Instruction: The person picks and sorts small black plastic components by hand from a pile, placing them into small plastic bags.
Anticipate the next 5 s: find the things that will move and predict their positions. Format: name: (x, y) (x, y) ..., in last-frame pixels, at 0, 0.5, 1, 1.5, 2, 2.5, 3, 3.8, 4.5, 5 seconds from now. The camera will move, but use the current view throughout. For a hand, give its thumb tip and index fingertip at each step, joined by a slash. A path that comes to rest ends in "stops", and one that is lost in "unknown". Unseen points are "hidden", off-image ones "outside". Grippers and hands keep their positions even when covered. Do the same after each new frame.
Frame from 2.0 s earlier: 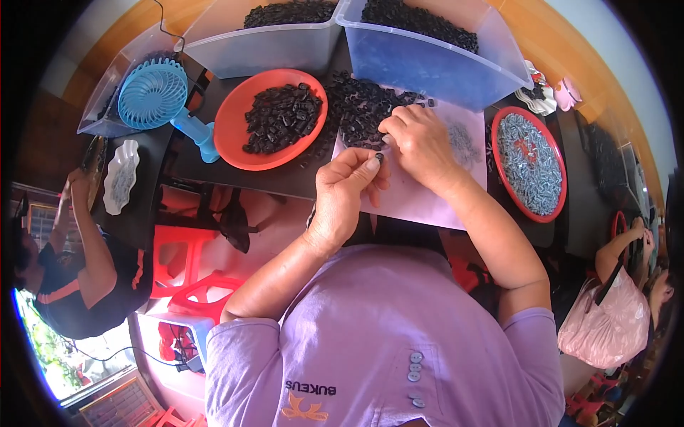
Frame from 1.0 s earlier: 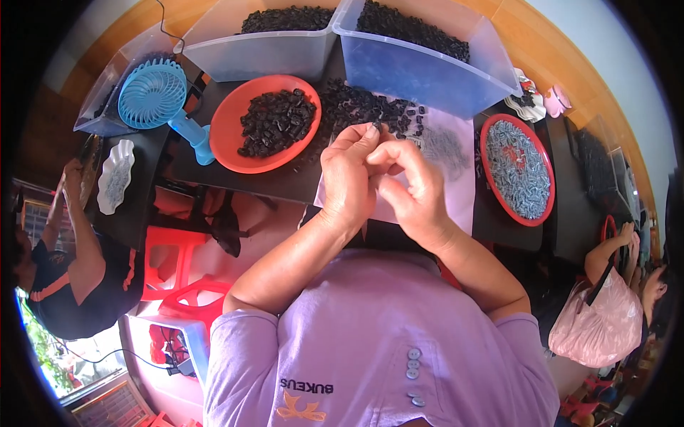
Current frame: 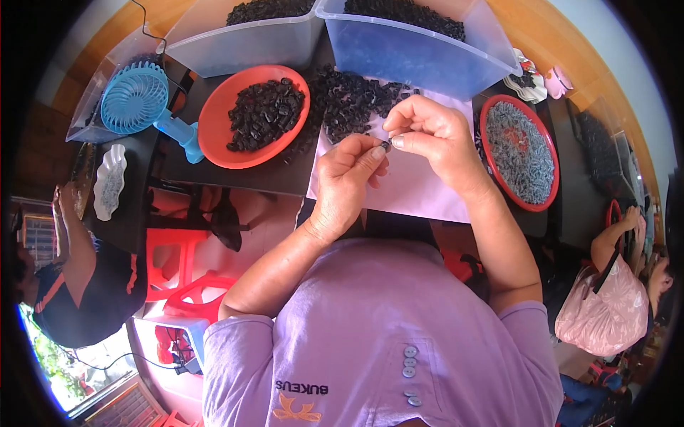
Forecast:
small black plastic component: (386, 146) (396, 162) (401, 168) (396, 165) (398, 169) (399, 170) (400, 168) (401, 170) (402, 171) hidden
left hand: (379, 149)/(385, 148) (390, 165)/(394, 164) (395, 172)/(397, 174) (389, 166)/(395, 168) (393, 173)/(394, 176) (393, 173)/(392, 177) (395, 173)/(395, 177) (395, 178)/(392, 179) stops
right hand: (398, 138)/(395, 129) (404, 157)/(399, 151) (411, 165)/(402, 159) (410, 155)/(403, 148) (407, 164)/(400, 158) (403, 167)/(399, 163) (413, 163)/(402, 157) (402, 175)/(400, 171) (409, 165)/(401, 162) (396, 180)/(399, 174)

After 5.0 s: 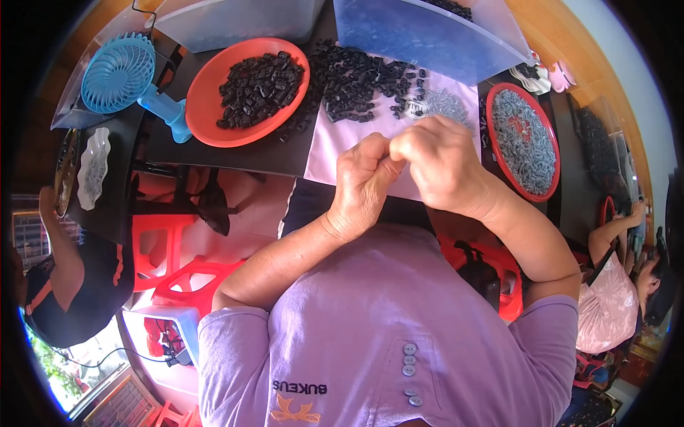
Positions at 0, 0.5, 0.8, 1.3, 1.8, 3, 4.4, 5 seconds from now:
left hand: (401, 160)/(393, 160) (393, 150)/(398, 155) (389, 145)/(396, 147) (387, 150)/(396, 147) (391, 145)/(395, 150) (390, 152)/(394, 160) (373, 156)/(386, 150) (377, 147)/(384, 151)
right hand: (402, 162)/(407, 156) (395, 167)/(395, 146) (393, 161)/(396, 140) (388, 162)/(392, 140) (406, 155)/(402, 142) (394, 164)/(398, 154) (377, 164)/(384, 148) (404, 146)/(397, 142)

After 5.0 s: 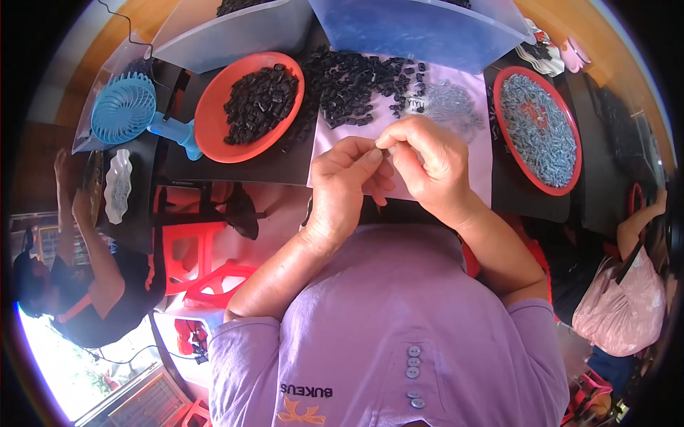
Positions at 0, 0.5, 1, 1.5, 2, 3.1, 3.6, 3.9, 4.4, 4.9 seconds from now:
small black plastic component: hidden hidden hidden hidden hidden hidden hidden (396, 146) (403, 158) (404, 151)
small metal spring: hidden hidden hidden hidden hidden hidden (423, 142) (405, 142) hidden hidden
left hand: (375, 149)/(384, 153) (381, 152)/(389, 159) (379, 154)/(387, 157) (373, 163)/(386, 158) (273, 102)/(274, 92) (350, 127)/(354, 115) (357, 136)/(359, 127) (383, 148)/(389, 141) (398, 160)/(397, 154) (398, 152)/(406, 149)
right hand: (400, 147)/(390, 144) (391, 156)/(392, 157) (382, 171)/(380, 158) (371, 177)/(374, 163) (461, 128)/(462, 119) (460, 160)/(461, 156) (435, 147)/(435, 144) (414, 144)/(413, 140) (410, 154)/(409, 147) (407, 159)/(412, 148)

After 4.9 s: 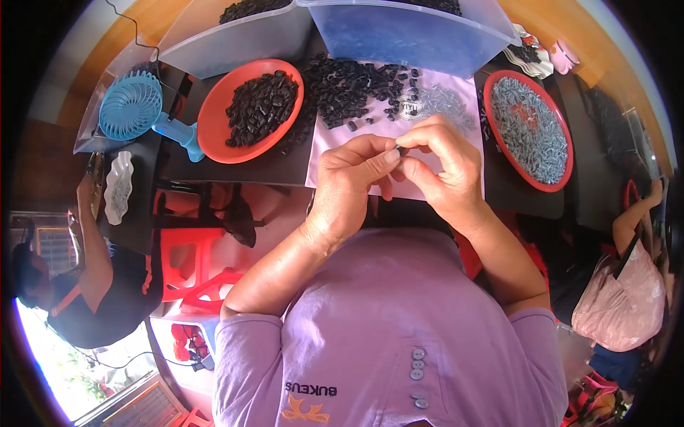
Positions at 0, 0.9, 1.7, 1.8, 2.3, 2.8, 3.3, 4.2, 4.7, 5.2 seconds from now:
small black plastic component: (400, 151) (357, 139) (386, 137) (386, 138) (393, 139) (396, 142) (399, 143) (399, 149) (397, 151) hidden
left hand: (394, 152)/(401, 149) (352, 143)/(362, 142) (382, 141)/(386, 139) (382, 141)/(386, 140) (388, 141)/(392, 142) (391, 142)/(395, 144) (396, 151)/(400, 151) (393, 154)/(398, 154) (392, 155)/(396, 156) (386, 153)/(391, 154)
right hand: (403, 158)/(407, 146) (383, 121)/(377, 118) (393, 130)/(391, 122) (394, 132)/(391, 123) (409, 132)/(399, 128) (408, 135)/(399, 131) (411, 136)/(404, 130) (412, 144)/(399, 143) (410, 147)/(399, 142) (389, 163)/(388, 158)

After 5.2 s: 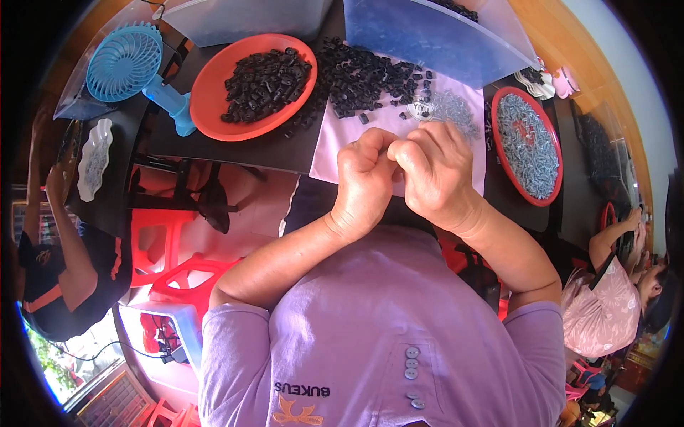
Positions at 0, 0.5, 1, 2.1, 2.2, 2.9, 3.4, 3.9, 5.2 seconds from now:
left hand: (394, 150)/(400, 152) (389, 155)/(400, 150) (377, 147)/(393, 142) (386, 151)/(394, 146) (389, 146)/(395, 147) (392, 145)/(398, 151) (383, 154)/(395, 149) (382, 151)/(393, 143) (392, 146)/(402, 147)
right hand: (399, 161)/(402, 156) (392, 162)/(397, 154) (379, 162)/(383, 144) (393, 163)/(397, 147) (404, 160)/(404, 148) (392, 162)/(401, 153) (388, 167)/(391, 152) (386, 159)/(391, 137) (389, 163)/(402, 144)

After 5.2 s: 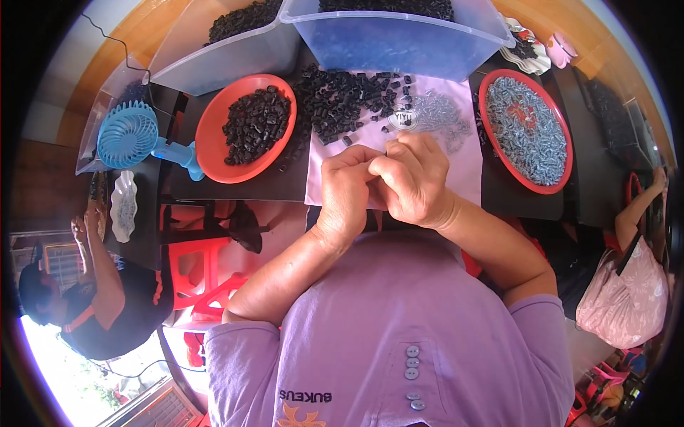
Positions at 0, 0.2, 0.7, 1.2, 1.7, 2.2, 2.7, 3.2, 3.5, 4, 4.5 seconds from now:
left hand: (378, 163)/(388, 161) (376, 159)/(386, 160) (373, 162)/(385, 166) (369, 158)/(381, 163) (379, 164)/(389, 165) (382, 167)/(390, 172) (383, 166)/(392, 171) (383, 169)/(390, 174) (383, 167)/(387, 176) (388, 167)/(389, 179) (380, 165)/(389, 170)
right hand: (373, 181)/(380, 163) (386, 167)/(384, 158) (385, 177)/(380, 165) (392, 164)/(381, 154) (402, 147)/(391, 146) (399, 153)/(387, 156) (402, 151)/(394, 150) (397, 162)/(389, 164) (384, 175)/(385, 171) (394, 170)/(387, 173) (393, 178)/(377, 168)

